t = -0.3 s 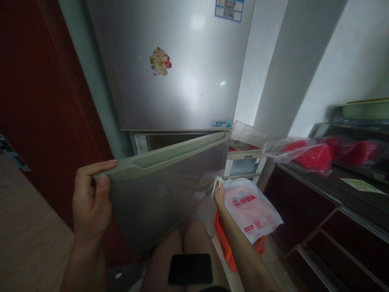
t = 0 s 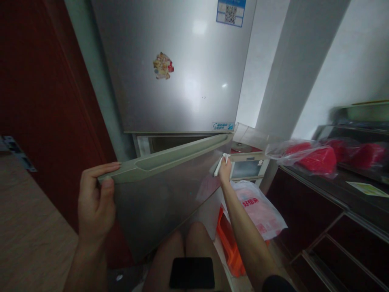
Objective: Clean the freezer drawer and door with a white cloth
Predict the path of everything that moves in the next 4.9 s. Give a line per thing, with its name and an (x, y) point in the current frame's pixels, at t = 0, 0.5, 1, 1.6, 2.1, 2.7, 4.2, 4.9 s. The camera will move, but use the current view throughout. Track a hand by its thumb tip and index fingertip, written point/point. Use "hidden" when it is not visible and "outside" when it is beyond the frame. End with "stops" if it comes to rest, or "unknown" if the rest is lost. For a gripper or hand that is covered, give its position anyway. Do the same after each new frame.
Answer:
white cloth: (221, 163) (218, 173) (215, 174) (214, 171) (212, 183) (215, 161) (208, 196) (207, 156)
left hand: (110, 176)/(117, 169) (111, 177)/(117, 167) (110, 177)/(116, 168) (110, 177)/(116, 168) (111, 176)/(117, 168) (110, 177)/(117, 168) (109, 176)/(116, 167) (95, 176)/(117, 169)
right hand: (222, 156)/(221, 157) (215, 173)/(214, 172) (216, 171)/(213, 170) (211, 176)/(209, 172) (212, 180)/(209, 178) (212, 165)/(210, 162) (207, 198)/(204, 193) (205, 159)/(201, 156)

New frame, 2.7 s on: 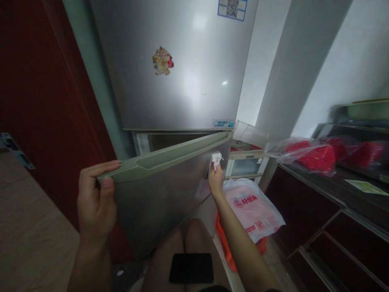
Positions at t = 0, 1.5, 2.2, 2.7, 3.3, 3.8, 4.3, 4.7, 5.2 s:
white cloth: (216, 160) (208, 194) (208, 155) (205, 198) (213, 153) (184, 163) (152, 196) (223, 158) (189, 160)
left hand: (111, 176)/(117, 167) (109, 175)/(117, 166) (95, 174)/(117, 168) (95, 174)/(116, 164) (95, 177)/(90, 157) (101, 184)/(106, 169) (101, 190)/(96, 178) (79, 195)/(103, 183) (104, 195)/(102, 182)
right hand: (213, 164)/(210, 161) (207, 196)/(205, 191) (206, 158)/(202, 154) (203, 202)/(199, 196) (212, 154)/(208, 152) (182, 171)/(177, 166) (152, 200)/(152, 200) (221, 159)/(218, 157) (186, 168)/(180, 165)

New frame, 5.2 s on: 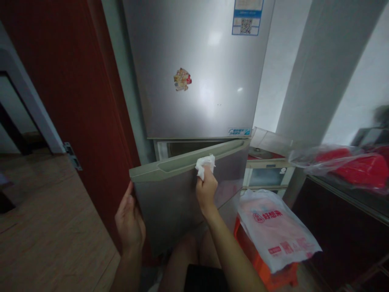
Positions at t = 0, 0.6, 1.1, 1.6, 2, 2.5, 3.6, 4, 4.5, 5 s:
white cloth: (205, 166) (136, 188) (158, 202) (148, 219) (163, 248) (209, 208) (148, 200) (179, 200) (225, 173) (225, 197)
grey freezer door: (188, 193) (192, 191) (193, 189) (194, 186) (194, 185) (190, 189) (189, 191) (190, 191) (188, 192) (186, 193)
left hand: (133, 194)/(131, 183) (119, 201)/(126, 195) (116, 197)/(134, 186) (115, 197)/(135, 185) (117, 194)/(134, 181) (126, 199)/(134, 185) (130, 207)/(133, 192) (128, 203)/(135, 188) (131, 207)/(135, 190) (131, 208)/(134, 191)
right hand: (202, 174)/(196, 170) (131, 196)/(133, 197) (158, 206)/(159, 206) (147, 224)/(149, 224) (162, 258)/(163, 258) (217, 206)/(214, 208) (145, 211)/(148, 208) (179, 202)/(179, 202) (223, 182)/(218, 177) (223, 197)/(219, 196)

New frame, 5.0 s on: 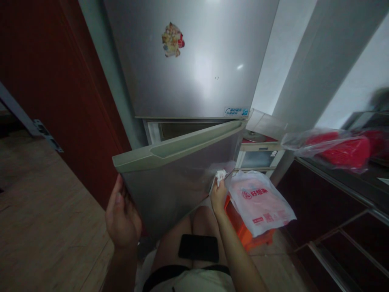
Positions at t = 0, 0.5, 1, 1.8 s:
white cloth: (219, 178) (219, 166) (219, 168) (206, 152)
right hand: (216, 179)/(213, 178) (222, 160)/(218, 160) (217, 168)/(213, 168) (203, 153)/(200, 151)

